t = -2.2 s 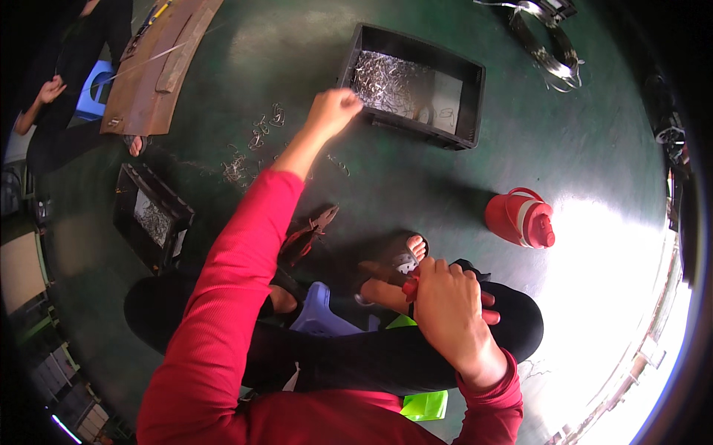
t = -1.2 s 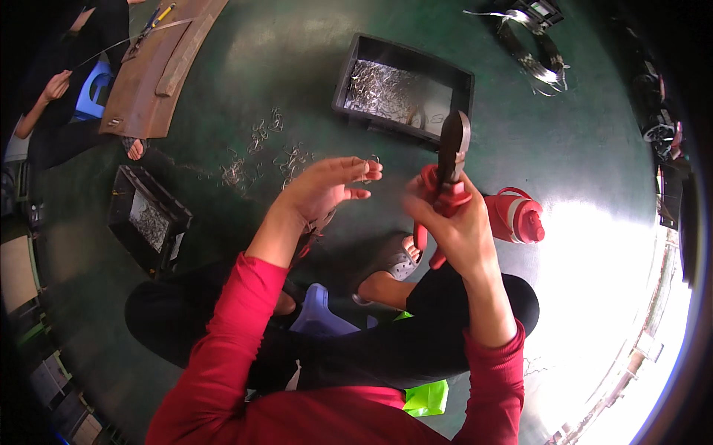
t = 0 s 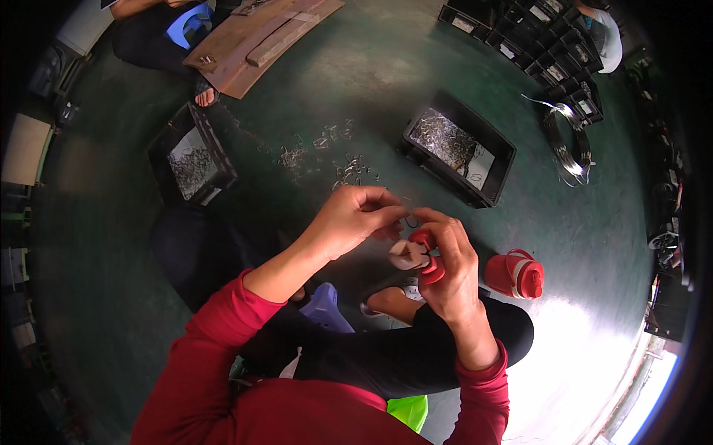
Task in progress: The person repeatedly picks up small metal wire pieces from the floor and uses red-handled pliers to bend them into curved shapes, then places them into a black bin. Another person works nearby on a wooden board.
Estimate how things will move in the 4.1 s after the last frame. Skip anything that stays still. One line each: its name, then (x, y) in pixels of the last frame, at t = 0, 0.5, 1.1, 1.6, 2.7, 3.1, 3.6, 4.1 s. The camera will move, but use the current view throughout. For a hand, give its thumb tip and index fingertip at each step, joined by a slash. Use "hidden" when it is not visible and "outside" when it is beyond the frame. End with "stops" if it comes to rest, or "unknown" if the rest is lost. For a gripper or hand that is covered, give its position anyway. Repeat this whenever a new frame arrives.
red-handled pliers: (421, 257) (426, 247) (417, 253) (423, 251) (432, 246) (425, 234) (399, 252) (419, 240)
small metal wire hook: (409, 217) (396, 202) (390, 204) (394, 204) (402, 210) (372, 175) (377, 177) (384, 188)
left hand: (402, 210)/(405, 212) (385, 203)/(395, 206) (382, 208)/(396, 209) (386, 211)/(403, 213) (389, 222)/(406, 211) (373, 181)/(384, 181) (373, 183)/(382, 176) (369, 169)/(388, 192)
right hand: (409, 284)/(419, 235) (411, 262)/(416, 254) (402, 268)/(405, 260) (405, 265)/(413, 254) (424, 250)/(428, 231) (407, 251)/(413, 243) (383, 265)/(370, 270) (401, 249)/(418, 241)

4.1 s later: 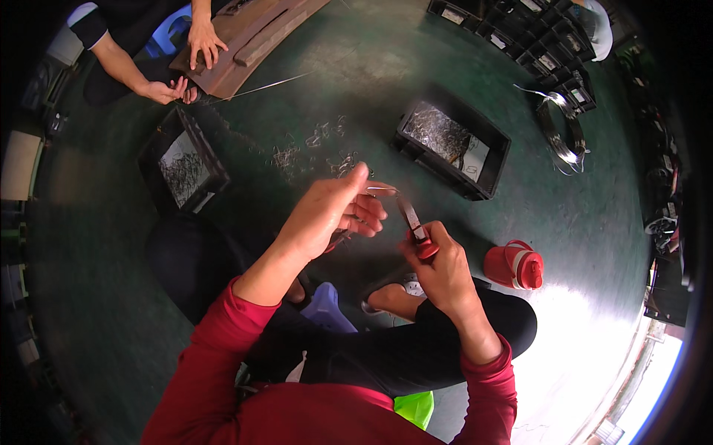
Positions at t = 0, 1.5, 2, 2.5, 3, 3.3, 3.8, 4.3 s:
small metal wire hook: (383, 189) (388, 191) (391, 200) stops
left hand: (367, 170)/(388, 192) (374, 190)/(390, 180) (369, 194)/(384, 198) (382, 197)/(385, 216) (386, 201)/(384, 216) (387, 203)/(383, 227) (383, 205)/(380, 233) (385, 204)/(384, 233)
right hand: (402, 249)/(419, 239) (401, 252)/(414, 241) (408, 246)/(422, 231) (406, 250)/(419, 241) (400, 256)/(409, 246) (399, 255)/(413, 245) (415, 243)/(429, 231) (421, 241)/(432, 223)

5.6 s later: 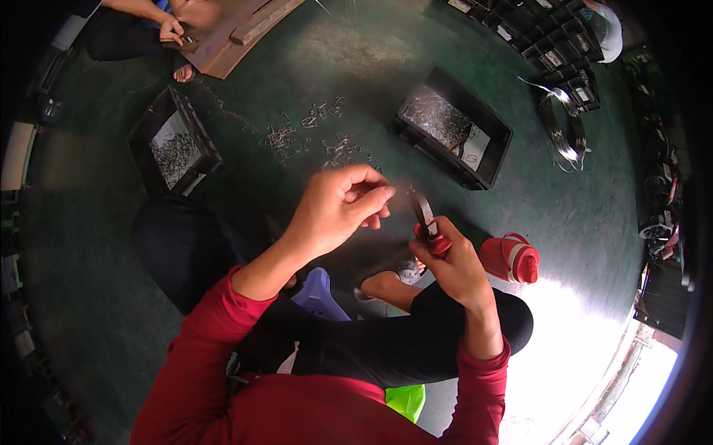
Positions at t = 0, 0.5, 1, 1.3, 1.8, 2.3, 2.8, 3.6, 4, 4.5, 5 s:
red-handled pliers: (431, 234) (429, 236) (430, 242) (428, 242) (428, 236) (447, 259) (447, 269) (465, 235) (447, 237) (440, 239) (437, 236)
small metal wire hook: (399, 187) (400, 190) (407, 199) (404, 201) (409, 193) (434, 136) hidden hidden hidden hidden hidden
small metal wire hook: (379, 173) (379, 173) (379, 173) (379, 173) (379, 173) (383, 172) (387, 171) (454, 152) (459, 191) (430, 197) (414, 198)
left hand: (388, 191)/(390, 194) (388, 192)/(389, 196) (390, 205)/(409, 206) (389, 210)/(403, 208) (392, 209)/(408, 200) (442, 141)/(436, 141) (380, 166)/(379, 164) (430, 160)/(438, 164) (419, 189)/(435, 186) (406, 199)/(424, 194) (398, 203)/(420, 196)
right hand: (413, 244)/(421, 235) (410, 250)/(418, 241) (407, 253)/(418, 250) (403, 251)/(417, 249) (406, 246)/(418, 241) (452, 271)/(462, 258) (456, 281)/(461, 264) (452, 245)/(464, 238) (430, 252)/(435, 243) (422, 253)/(430, 244) (418, 241)/(431, 236)

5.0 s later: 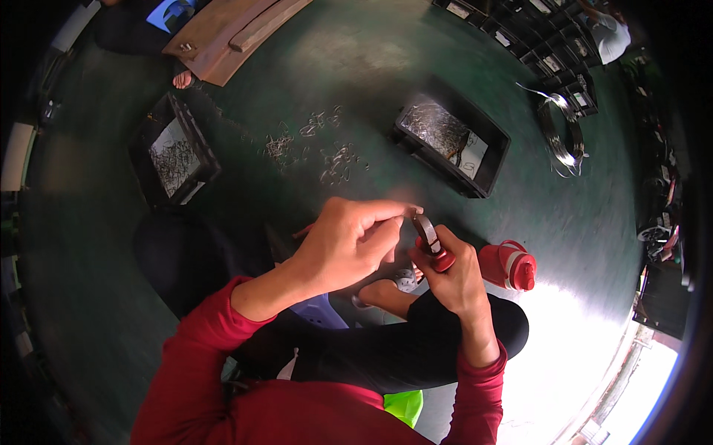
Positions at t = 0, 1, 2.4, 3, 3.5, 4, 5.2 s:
red-handled pliers: (433, 248) (430, 233) (425, 240) (424, 245) (427, 254) (431, 253) (426, 259)
small metal wire hook: (410, 215) (393, 179) (404, 194) (408, 197) (407, 215) (414, 218) (404, 173)
left hand: (395, 219)/(416, 211) (388, 187)/(388, 190) (391, 208)/(407, 189) (388, 202)/(406, 197) (383, 215)/(410, 213) (395, 221)/(417, 218) (386, 176)/(400, 171)
right hand: (414, 253)/(427, 248) (414, 247)/(421, 236) (405, 250)/(414, 240) (401, 258)/(409, 248) (405, 264)/(413, 257) (405, 256)/(419, 253) (418, 272)/(429, 256)

